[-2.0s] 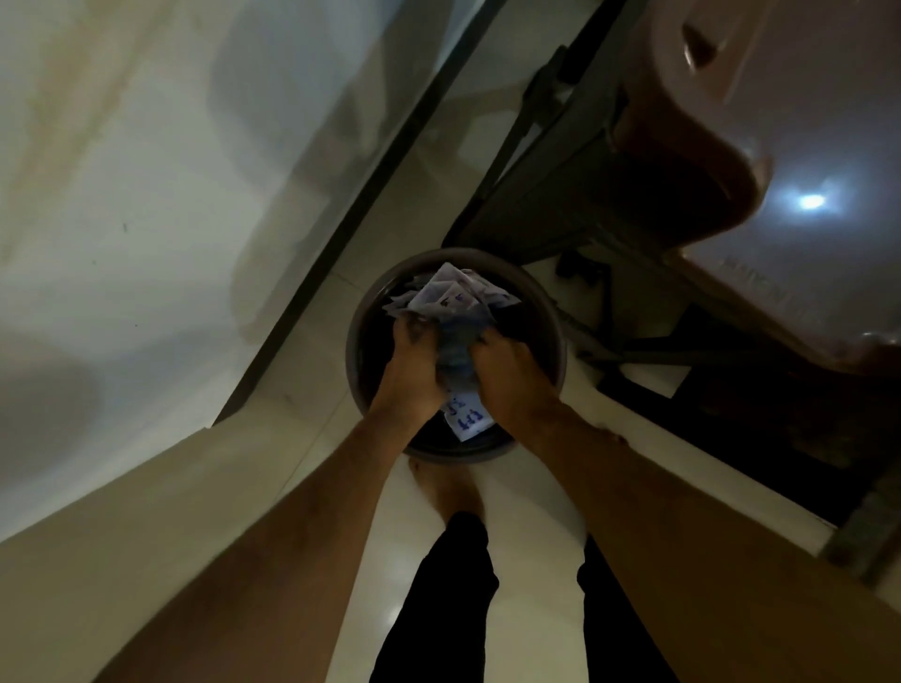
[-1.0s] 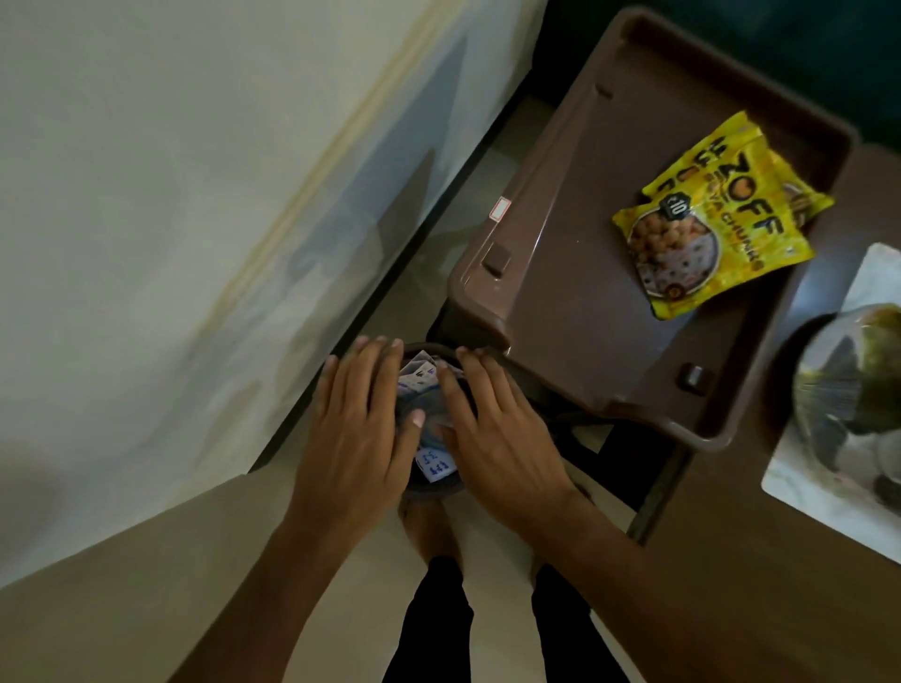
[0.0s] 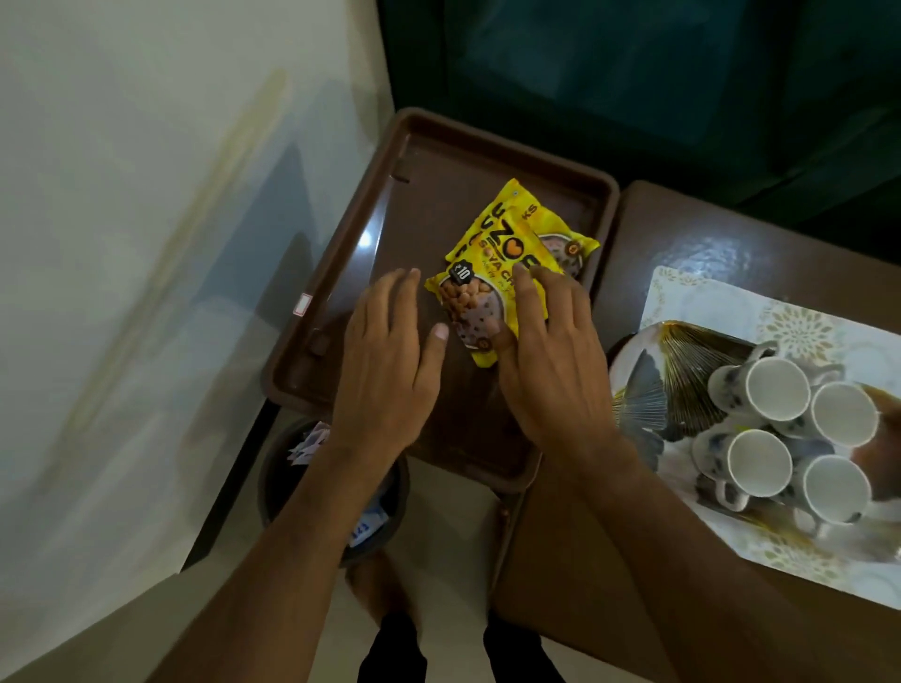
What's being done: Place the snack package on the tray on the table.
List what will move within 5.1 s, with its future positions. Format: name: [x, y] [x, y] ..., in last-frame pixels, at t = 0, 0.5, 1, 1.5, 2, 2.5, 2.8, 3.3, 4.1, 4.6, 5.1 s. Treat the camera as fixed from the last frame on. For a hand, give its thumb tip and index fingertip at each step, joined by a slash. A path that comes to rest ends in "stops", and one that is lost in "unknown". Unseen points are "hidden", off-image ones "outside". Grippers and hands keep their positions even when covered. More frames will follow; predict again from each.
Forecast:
yellow Zoff soya chunks packet: [491, 286] [493, 300] [472, 318] [435, 359] [436, 360] [436, 360] [436, 360] [436, 360] [436, 360] [436, 360] [428, 358]
yellow Zoff soya chunks packet: [538, 228] [538, 228] [538, 228] [538, 228] [538, 228] [495, 226] [480, 214] [467, 218] [464, 220] [448, 217] [411, 211]
left hand: [439, 322]/[414, 273] [435, 285]/[434, 281] [409, 297]/[404, 294] [376, 301]/[375, 301] [413, 233]/[412, 234] [466, 211]/[442, 187] [429, 209]/[403, 184] [417, 238]/[425, 232] [409, 221]/[419, 213] [424, 202]/[429, 207] [380, 207]/[384, 214]
right hand: [499, 315]/[529, 267] [524, 236]/[531, 233] [528, 257]/[519, 263] [493, 320]/[492, 338] [522, 251]/[519, 259] [535, 229]/[538, 200] [511, 250]/[522, 241] [527, 201]/[531, 199] [523, 206]/[520, 204] [523, 199]/[528, 189] [473, 304]/[493, 292]

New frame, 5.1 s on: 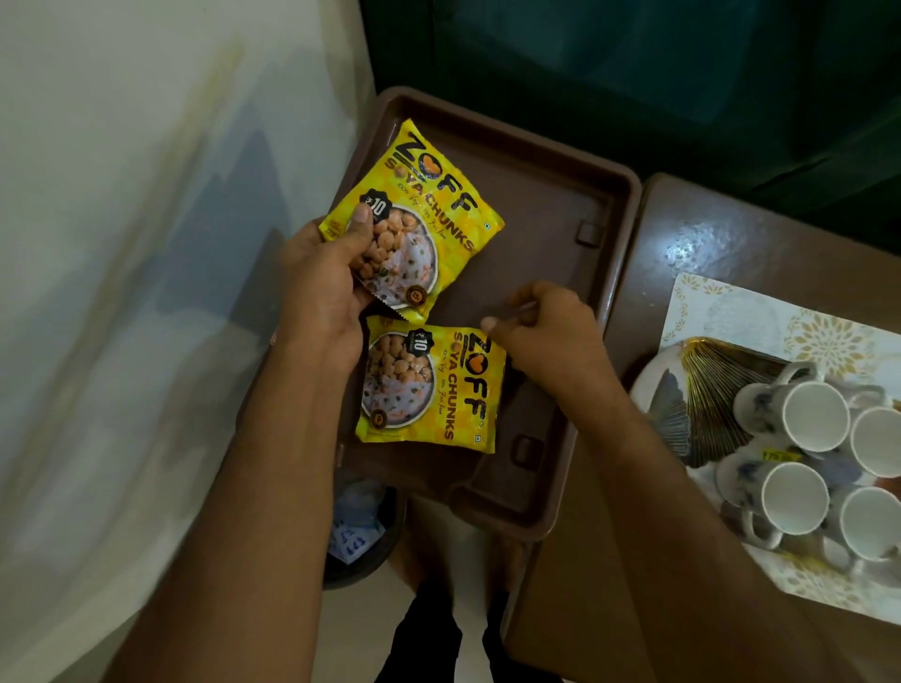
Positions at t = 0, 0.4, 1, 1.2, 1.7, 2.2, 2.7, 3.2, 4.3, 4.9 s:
yellow Zoff soya chunks packet: [432, 384] [449, 374] [486, 320] [498, 312] [516, 286] [521, 282] [519, 278] [523, 293] [531, 310] [576, 313]
yellow Zoff soya chunks packet: [412, 223] [402, 243] [409, 270] [414, 278] [415, 288] [409, 287] [403, 275] [408, 281] [417, 308] [420, 317]
left hand: [373, 215]/[377, 220] [364, 238]/[365, 237] [378, 267]/[369, 271] [388, 288]/[378, 281] [401, 311]/[379, 301] [449, 308]/[421, 249] [447, 300]/[411, 235] [417, 296]/[354, 248] [411, 335]/[389, 290] [426, 343]/[412, 300]
right hand: [482, 324]/[504, 308] [514, 337]/[509, 317] [523, 266]/[551, 265] [492, 307]/[550, 301] [514, 294]/[567, 257] [480, 306]/[511, 247] [480, 306]/[518, 241] [481, 329]/[568, 238] [501, 325]/[580, 260] [535, 355]/[576, 297]

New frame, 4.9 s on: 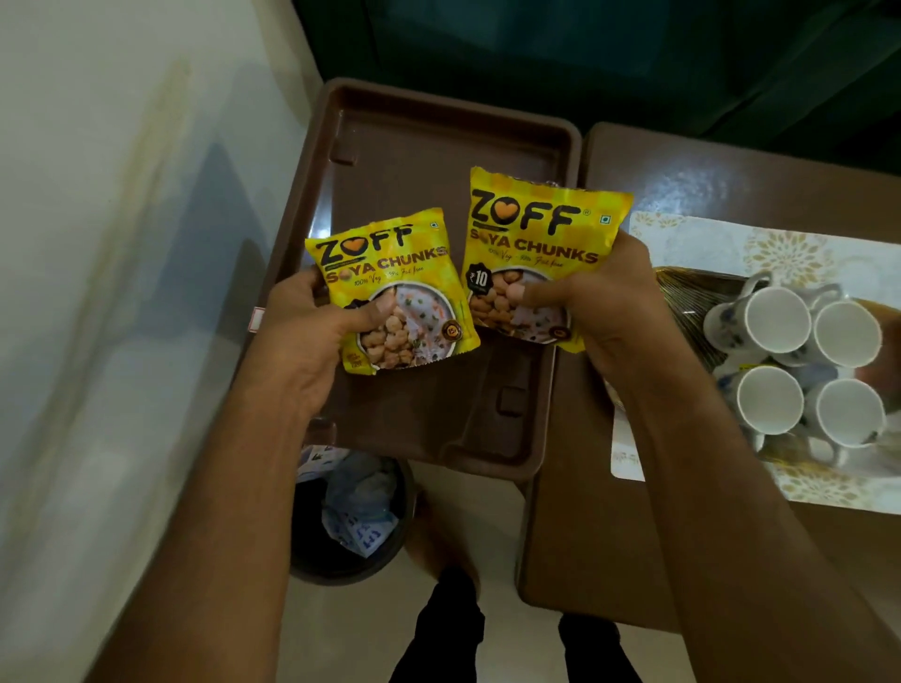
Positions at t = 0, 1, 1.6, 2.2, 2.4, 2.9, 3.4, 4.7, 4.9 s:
yellow Zoff soya chunks packet: [539, 259] outside outside outside outside outside [898, 378] outside outside
yellow Zoff soya chunks packet: [394, 292] [721, 321] [695, 335] [698, 339] [706, 338] [728, 347] [702, 345] [730, 346] [730, 346]
left hand: [400, 308]/[382, 272] [704, 301]/[700, 285] [685, 318]/[681, 300] [686, 309]/[677, 299] [691, 310]/[683, 304] [713, 310]/[712, 292] [708, 316]/[665, 297] [812, 421]/[768, 362] [748, 365]/[720, 301]
right hand: [505, 305]/[539, 247] outside outside outside outside outside outside [878, 418]/outside outside

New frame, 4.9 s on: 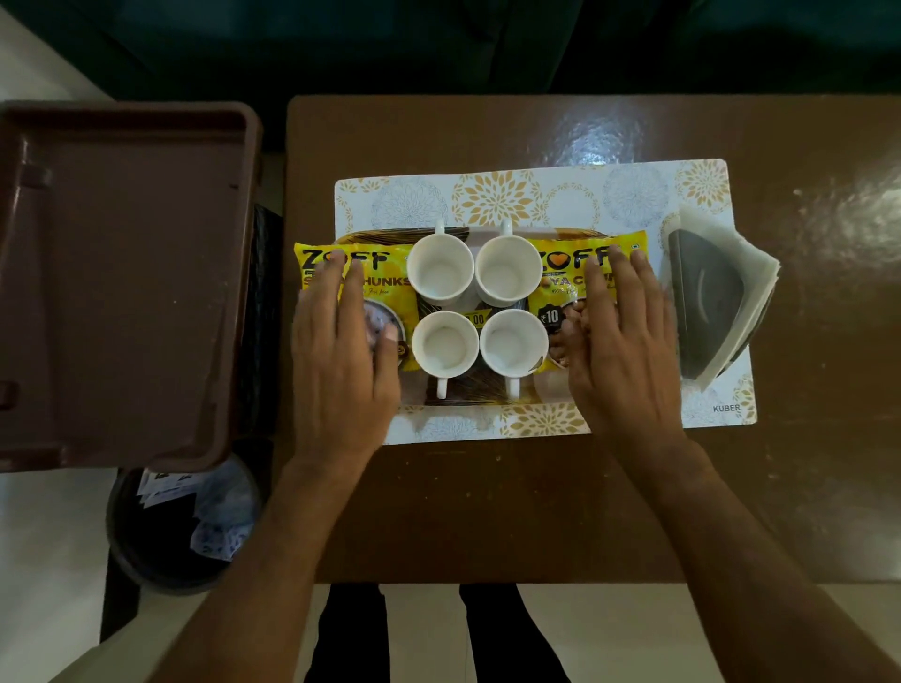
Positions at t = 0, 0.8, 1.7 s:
left hand: [385, 319]/[348, 262] [383, 319]/[349, 251] [334, 310]/[317, 290]
right hand: [579, 314]/[601, 260] [555, 317]/[582, 260] [632, 292]/[615, 295]

